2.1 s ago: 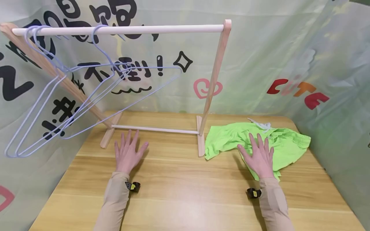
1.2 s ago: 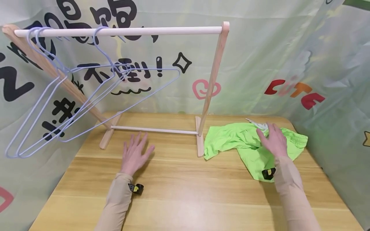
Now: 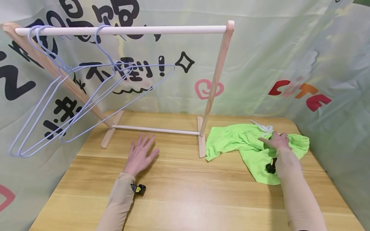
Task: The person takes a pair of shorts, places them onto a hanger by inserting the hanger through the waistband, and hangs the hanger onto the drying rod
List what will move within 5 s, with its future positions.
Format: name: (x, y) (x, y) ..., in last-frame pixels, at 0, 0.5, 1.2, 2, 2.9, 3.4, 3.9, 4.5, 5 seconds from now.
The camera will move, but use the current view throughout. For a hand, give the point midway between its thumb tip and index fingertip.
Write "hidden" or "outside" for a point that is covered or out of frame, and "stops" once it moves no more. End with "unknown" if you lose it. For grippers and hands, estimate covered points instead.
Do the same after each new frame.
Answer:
lime green shorts: (256, 144) (252, 144) (250, 131) (233, 129) (208, 152) (209, 152) (208, 154) stops
left hand: (159, 143) (164, 147) (168, 143) (170, 140) (185, 146) (189, 154) (189, 146) (190, 150) (190, 152)
right hand: (272, 135) (268, 132) (271, 114) (248, 113) (198, 151) (196, 150) (207, 144) (218, 142) (206, 149)

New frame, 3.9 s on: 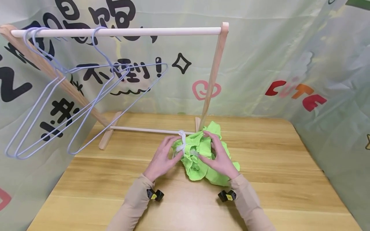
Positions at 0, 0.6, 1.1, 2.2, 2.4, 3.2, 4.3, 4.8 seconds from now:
lime green shorts: (205, 154) (205, 156) (205, 157) (204, 156) (202, 155) (193, 148) (190, 151) (188, 144)
left hand: (186, 146) (187, 150) (187, 152) (193, 150) (183, 148) (162, 129) (157, 140) (149, 131)
right hand: (204, 144) (215, 142) (203, 149) (206, 164) (210, 161) (198, 179) (228, 136) (232, 127)

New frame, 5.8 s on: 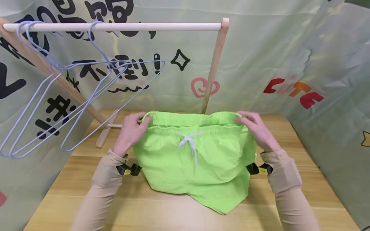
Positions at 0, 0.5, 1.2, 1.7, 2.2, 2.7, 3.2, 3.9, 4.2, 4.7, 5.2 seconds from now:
lime green shorts: (195, 160) (195, 169) (195, 172) stops
light blue wire hanger: (110, 67) (110, 67) (110, 67) (110, 67) (110, 67) (111, 68) (110, 67) (98, 61) (99, 62) (118, 81) (145, 109)
left hand: (150, 122) (156, 141) (159, 134) (110, 108) (86, 102) (80, 102) (80, 103) (71, 99) (71, 101) (86, 113) (111, 124)
right hand: (236, 119) (229, 137) stops

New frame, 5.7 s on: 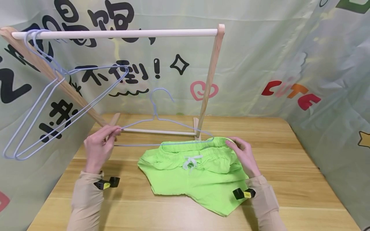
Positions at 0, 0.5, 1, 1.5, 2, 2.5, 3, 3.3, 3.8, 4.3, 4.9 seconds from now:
light blue wire hanger: (157, 120) (164, 123) (173, 127) (179, 130) (187, 134) (196, 136) (202, 139) (206, 140) (210, 140) (214, 140) (224, 134)
left hand: (122, 130) (130, 130) (138, 133) (145, 135) (154, 138) (162, 141) (170, 143) (174, 144) (179, 144) (181, 142) (185, 156)
right hand: (230, 141) (229, 141) (228, 141) (228, 141) (227, 142) (225, 143) (224, 143) (224, 143) (222, 144) (224, 144) (232, 139)

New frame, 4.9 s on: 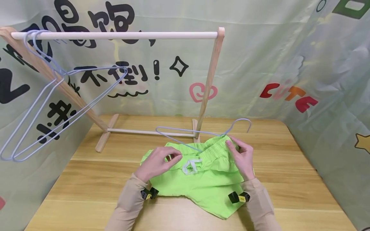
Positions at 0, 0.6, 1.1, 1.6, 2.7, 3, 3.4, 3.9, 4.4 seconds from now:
light blue wire hanger: (223, 135) (223, 135) (223, 135) (225, 136) (229, 135) (228, 135) (227, 136) (219, 140) (212, 142)
left hand: (184, 157) (181, 165) (177, 157) (170, 155) (161, 140) (159, 138) (159, 138) (168, 142) (176, 143)
right hand: (232, 140) (232, 140) (232, 140) (232, 140) (235, 140) (234, 140) (234, 141) (226, 144) (221, 146)

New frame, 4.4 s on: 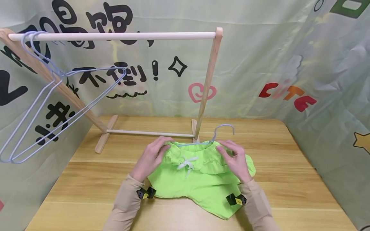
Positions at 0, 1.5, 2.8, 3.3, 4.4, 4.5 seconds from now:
lime green shorts: (198, 176) (196, 176) (194, 169) (195, 167) (188, 156) (186, 154)
light blue wire hanger: (212, 142) (201, 138) (196, 129) (200, 126) (175, 107) (170, 105)
left hand: (175, 144) (168, 147) (154, 140) (148, 143) (120, 133) (117, 133)
right hand: (220, 146) (228, 143) (241, 141) (247, 138) (254, 133) (254, 134)

